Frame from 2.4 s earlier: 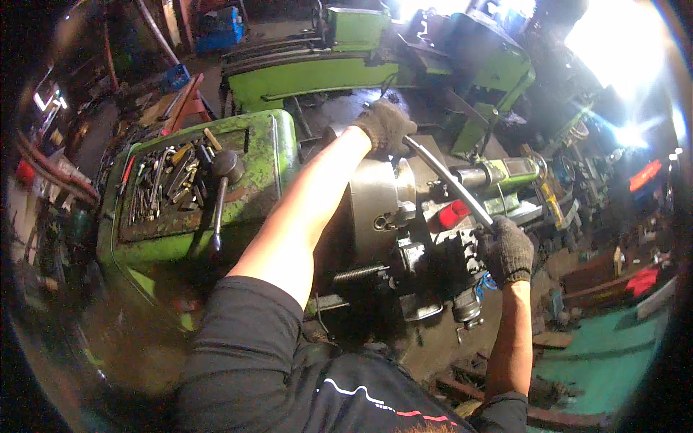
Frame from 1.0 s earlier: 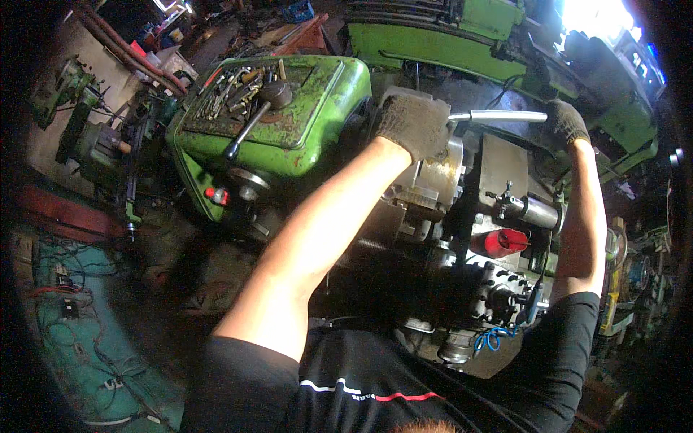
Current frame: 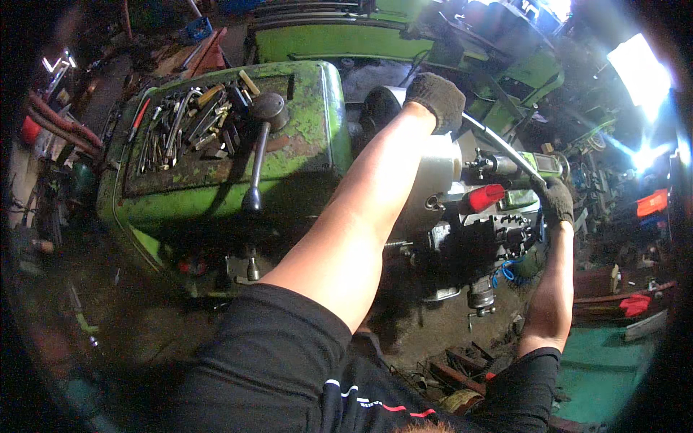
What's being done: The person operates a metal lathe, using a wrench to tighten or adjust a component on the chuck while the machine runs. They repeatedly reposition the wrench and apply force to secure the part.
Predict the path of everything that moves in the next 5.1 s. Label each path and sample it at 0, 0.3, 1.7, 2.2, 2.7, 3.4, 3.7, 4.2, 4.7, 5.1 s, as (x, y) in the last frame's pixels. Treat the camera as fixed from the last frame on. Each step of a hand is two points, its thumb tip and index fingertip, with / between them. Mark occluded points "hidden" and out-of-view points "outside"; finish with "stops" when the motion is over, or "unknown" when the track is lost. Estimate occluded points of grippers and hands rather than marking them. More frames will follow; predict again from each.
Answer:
T-handle chuck wrench: (462, 116) (454, 108) (421, 96) (422, 101) (441, 103) (443, 99) (440, 103) (418, 103) (440, 112) (458, 118)
silver extension pipe: (509, 153) (496, 173) (466, 103) (461, 101) (500, 128) (496, 136) (482, 119) (448, 91) (488, 118) (508, 169)
left hand: (446, 114)/(441, 109) (443, 109)/(444, 105) (421, 99)/(402, 94) (431, 105)/(410, 104) (431, 102)/(419, 97) (440, 108)/(422, 93) (450, 110)/(411, 99) (445, 114)/(419, 107) (438, 115)/(423, 107) (442, 108)/(437, 104)
right hand: (532, 176)/(541, 182) (507, 226)/(523, 235) (501, 103)/(500, 101) (490, 103)/(487, 98) (521, 151)/(536, 151) (532, 166)/(537, 163) (521, 134)/(523, 126) (484, 89)/(482, 84) (520, 131)/(525, 128) (530, 199)/(537, 211)

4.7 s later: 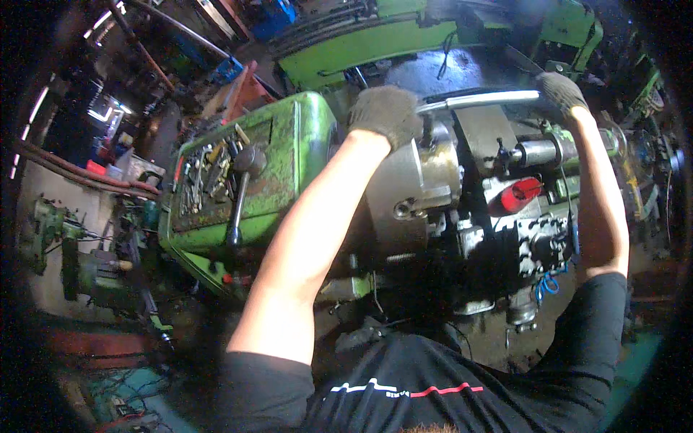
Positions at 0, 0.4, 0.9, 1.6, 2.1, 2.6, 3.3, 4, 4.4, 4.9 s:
T-handle chuck wrench: (426, 110) (440, 113) (439, 107) (424, 108) (419, 107) (408, 123) (416, 101) (401, 99) (401, 95) (425, 100)
silver extension pipe: (497, 97) (520, 162) (512, 173) (467, 192) (481, 184) (500, 133) (471, 85) (464, 79) (462, 81) (505, 143)
left hand: (415, 118)/(400, 112) (420, 107)/(418, 103) (437, 101)/(435, 96) (433, 106)/(430, 97) (399, 107)/(410, 98) (396, 137)/(411, 124) (408, 119)/(404, 109) (401, 110)/(388, 102) (389, 101)/(379, 99) (421, 98)/(421, 94)
right hand: (539, 104)/(545, 98) (548, 201)/(567, 212) (526, 224)/(554, 245) (467, 274)/(496, 258) (501, 265)/(490, 231) (559, 157)/(544, 133) (507, 90)/(506, 69) (522, 66)/(498, 54) (504, 63)/(513, 67) (535, 181)/(565, 192)

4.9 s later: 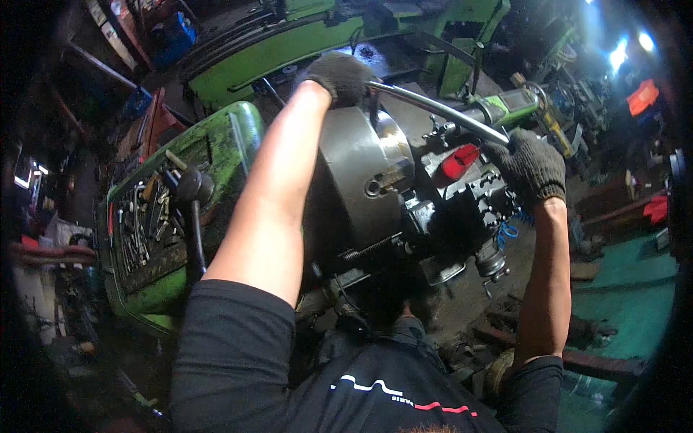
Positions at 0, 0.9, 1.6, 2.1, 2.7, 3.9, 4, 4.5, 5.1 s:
T-handle chuck wrench: (375, 88) (361, 85) (351, 104) (386, 99) (369, 87) (363, 105) (364, 101) (347, 87) (386, 88)
silver extension pipe: (456, 117) (420, 76) (411, 81) (462, 129) (439, 141) (438, 107) (431, 91) (375, 58) (432, 68)
left hand: (366, 88)/(363, 84) (369, 88)/(327, 95) (355, 109)/(332, 110) (367, 99)/(366, 92) (368, 85)/(369, 81) (343, 113)/(351, 101) (350, 110)/(355, 100) (352, 99)/(341, 102) (380, 107)/(371, 101)
right hand: (491, 144)/(516, 148) (465, 81)/(468, 70) (460, 74)/(462, 71) (496, 158)/(510, 161) (476, 196)/(494, 203) (495, 129)/(482, 112) (488, 100)/(482, 91) (407, 36)/(404, 34) (462, 60)/(457, 50)

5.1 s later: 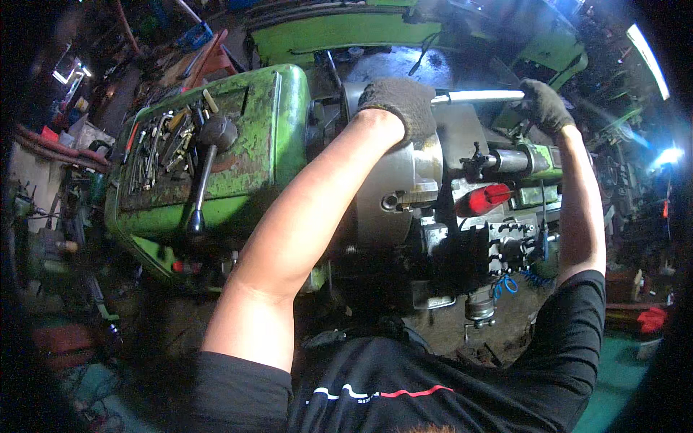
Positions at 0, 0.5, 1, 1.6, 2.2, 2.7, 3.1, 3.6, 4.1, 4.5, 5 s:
T-handle chuck wrench: (439, 100) (407, 91) (418, 85) (418, 92) (426, 101) (417, 95) (411, 104) (413, 94) (421, 88) (453, 105) (432, 107)
silver extension pipe: (491, 95) (469, 86) (486, 105) (473, 175) (476, 190) (496, 147) (468, 94) (465, 86) (497, 132) (516, 168) (464, 195)
left hand: (426, 115)/(419, 107) (401, 103)/(393, 88) (405, 85)/(392, 80) (426, 90)/(425, 87) (430, 92)/(430, 76) (387, 93)/(409, 88) (400, 125)/(391, 113) (405, 108)/(395, 101) (409, 82)/(398, 77) (434, 109)/(440, 103) (440, 98)/(439, 92)
right hand: (523, 98)/(521, 86) (520, 102)/(529, 102) (526, 132)/(543, 137) (477, 248)/(509, 261) (484, 276)/(489, 243) (537, 213)/(524, 183) (513, 97)/(514, 91) (502, 81)/(499, 71) (520, 174)/(541, 162) (528, 210)/(541, 221) (444, 271)/(475, 270)

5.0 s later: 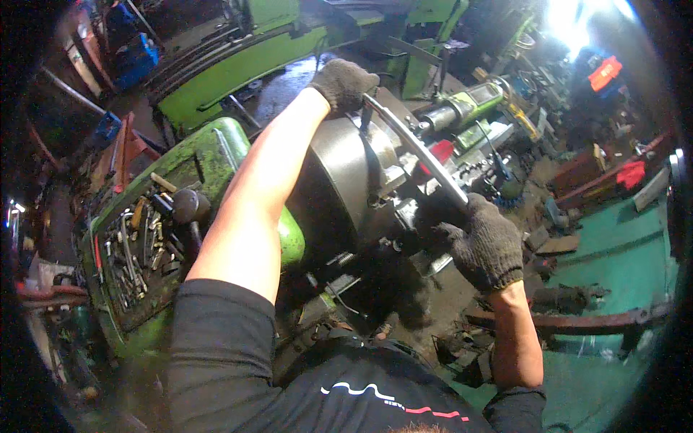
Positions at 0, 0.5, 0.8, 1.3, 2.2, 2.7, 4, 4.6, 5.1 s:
T-handle chuck wrench: (368, 103) (373, 102) (364, 96) (338, 109) (353, 99) (379, 103) (379, 93) (355, 107) (358, 119)
silver extension pipe: (429, 160) (442, 145) (439, 116) (374, 77) (428, 107) (443, 156) (442, 184) (394, 82) (358, 73)
left hand: (367, 92)/(363, 88) (350, 103)/(356, 98) (340, 105)/(342, 99) (340, 123)/(331, 113) (336, 102)/(335, 93) (366, 95)/(364, 92) (324, 93)/(324, 88) (361, 120)/(341, 116) (376, 139)/(360, 139)
right hand: (444, 225)/(466, 212) (485, 199)/(464, 178) (496, 144)/(470, 133) (405, 59)/(401, 50) (469, 126)/(480, 119) (483, 215)/(469, 202) (485, 239)/(449, 249) (425, 73)/(424, 69) (371, 41)/(371, 39)

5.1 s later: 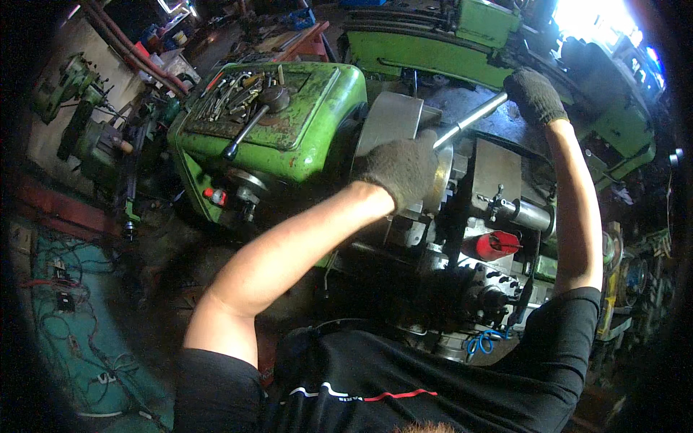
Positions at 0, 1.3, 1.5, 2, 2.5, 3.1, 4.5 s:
T-handle chuck wrench: (443, 141) (422, 120) (438, 125) (444, 119) (461, 138) (442, 127) (437, 134)
silver extension pipe: (484, 110) (498, 153) (508, 158) (488, 211) (426, 233) (363, 180) (476, 112)
left hand: (431, 161)/(423, 152) (401, 110)/(399, 104) (423, 122)/(417, 109) (449, 116)/(449, 111) (473, 130)/(480, 125) (456, 127)/(465, 132) (433, 142)/(426, 135)
right hand: (512, 89)/(515, 89) (530, 186)/(550, 179) (538, 184)/(553, 184) (485, 280)/(496, 281) (363, 281)/(364, 288) (326, 184)/(325, 184) (508, 92)/(511, 92)

